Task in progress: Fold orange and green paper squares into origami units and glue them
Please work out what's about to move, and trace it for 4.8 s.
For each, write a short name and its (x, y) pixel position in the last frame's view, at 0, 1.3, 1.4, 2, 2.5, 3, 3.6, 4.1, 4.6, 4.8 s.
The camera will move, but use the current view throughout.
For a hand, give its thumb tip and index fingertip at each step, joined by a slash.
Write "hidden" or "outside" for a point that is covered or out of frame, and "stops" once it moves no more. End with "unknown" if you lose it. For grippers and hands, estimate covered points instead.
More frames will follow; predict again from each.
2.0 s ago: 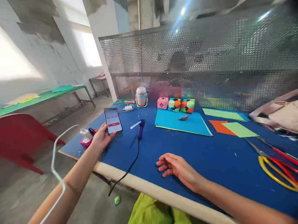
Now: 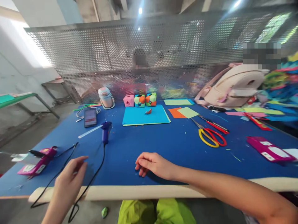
orange paper square: (176, 113) (176, 113) (176, 113) (176, 113) (174, 111) (174, 111) (173, 111) (159, 133) (159, 132) (156, 131)
left hand: (93, 166)/(96, 161) (150, 136)/(152, 136) (150, 136)/(152, 136) (151, 138)/(153, 138) (154, 138)/(156, 139) (153, 137)/(156, 138) (154, 137)/(157, 137) (154, 136)/(155, 130) (149, 136)/(149, 126) (143, 133)/(146, 124)
right hand: (137, 160)/(138, 166) (151, 113)/(151, 111) (156, 113)/(157, 111) (178, 119)/(178, 115) (175, 117)/(175, 113) (175, 117)/(175, 113) (172, 117)/(173, 113) (163, 144)/(162, 147) (165, 137)/(167, 141) (167, 137)/(164, 137)

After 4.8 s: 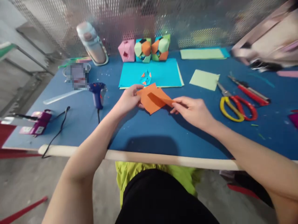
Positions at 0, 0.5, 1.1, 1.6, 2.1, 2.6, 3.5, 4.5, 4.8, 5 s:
orange paper square: (158, 98) (159, 113) (154, 110) (159, 108) (175, 104) (179, 109) (180, 98) (184, 112) (183, 112) (181, 116)
orange paper square: (151, 102) (141, 94) (140, 98) stops
left hand: (141, 100)/(146, 88) (130, 91)/(134, 84) (140, 93)/(142, 92) (153, 101)/(161, 96) (160, 100)/(162, 97) (163, 110)/(164, 107) (160, 103)/(160, 102) (167, 109)/(166, 111) (165, 110)/(165, 113) (161, 113)/(164, 113)
right hand: (173, 106)/(168, 105) (176, 102)/(174, 104) (169, 100)/(172, 91) (174, 99)/(178, 93) (180, 98)/(177, 104) (179, 105)/(178, 100) (187, 99)/(194, 106) (178, 110)/(176, 110) (178, 111)/(175, 109) (178, 111)/(177, 113)

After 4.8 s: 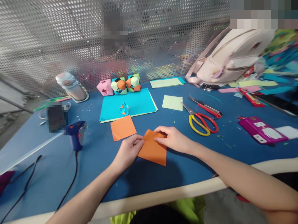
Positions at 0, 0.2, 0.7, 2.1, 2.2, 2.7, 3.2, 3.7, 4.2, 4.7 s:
left hand: (144, 141)/(146, 143) (141, 143)/(145, 143) (141, 145)/(143, 144) (146, 152)/(147, 151) (145, 151)/(148, 151) (144, 150)/(146, 149) (142, 148)/(145, 145) (142, 145)/(146, 143) (145, 144)/(145, 144) (152, 148)/(144, 144)
right hand: (156, 138)/(154, 137) (157, 138)/(156, 141) (158, 140)/(158, 143) (165, 144)/(157, 146) (165, 145)/(157, 147) (162, 149)/(155, 148) (163, 150)/(156, 150) (163, 150)/(156, 150) (162, 151)/(157, 151) (161, 151)/(156, 149)

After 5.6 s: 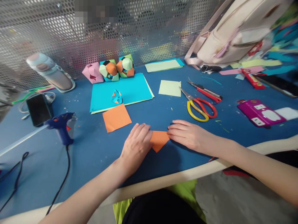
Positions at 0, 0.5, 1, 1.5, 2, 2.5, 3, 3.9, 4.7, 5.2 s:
orange paper square: (158, 139) (149, 134) (157, 139) (154, 138) (143, 126) (151, 131) (153, 138) (152, 141) stops
left hand: (151, 140)/(153, 134) (159, 146)/(165, 141) (149, 145)/(146, 135) (141, 139)/(148, 128) (137, 130)/(136, 132) (139, 131)/(139, 126) (136, 133)/(140, 135) (135, 133)/(138, 136) stops
right hand: (175, 137)/(170, 140) (162, 141)/(150, 131) (174, 147)/(171, 133) (166, 135)/(159, 134) (151, 126)/(150, 109) (156, 127)/(152, 120) (160, 130)/(161, 131) (160, 140)/(153, 140) (158, 143)/(149, 139) (158, 144)/(150, 140)

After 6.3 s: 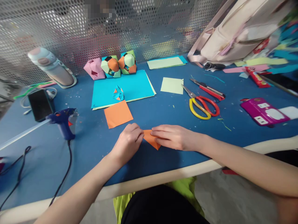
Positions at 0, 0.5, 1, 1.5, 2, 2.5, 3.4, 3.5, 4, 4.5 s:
orange paper square: (152, 138) (151, 138) (156, 136) (157, 136) (153, 132) (155, 137) (152, 138) (150, 133) (146, 121) (147, 126)
left hand: (143, 132)/(144, 137) (155, 142)/(144, 138) (154, 145)/(144, 139) (155, 145)/(150, 138) (155, 145)/(158, 141) (154, 147)/(143, 142) (135, 127)/(136, 123) (138, 127)/(137, 122) (136, 123)/(133, 125) (142, 124)/(142, 121)
right hand: (158, 141)/(153, 139) (158, 142)/(154, 141) (172, 133)/(164, 129) (169, 127)/(161, 127) (159, 142)/(147, 129) (174, 134)/(170, 121) (160, 133)/(157, 129) (157, 127)/(153, 128) (152, 116)/(152, 108) (151, 126)/(149, 118)

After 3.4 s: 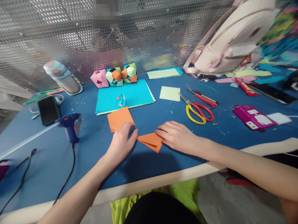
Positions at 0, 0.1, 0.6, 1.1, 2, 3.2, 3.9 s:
orange paper square: (152, 141) (150, 137) (146, 125) (148, 130) (142, 136) (143, 139) (146, 137)
left hand: (137, 130)/(137, 127) (139, 130)/(138, 126) (137, 127)/(134, 129) (143, 127)/(143, 125) (130, 125)/(134, 125) (141, 134)/(142, 133) (144, 138)/(142, 133)
right hand: (160, 137)/(157, 133) (157, 131)/(153, 132) (152, 120)/(152, 114) (151, 129)/(150, 122) (153, 137)/(147, 138) (151, 139)/(144, 138) (156, 134)/(153, 135)

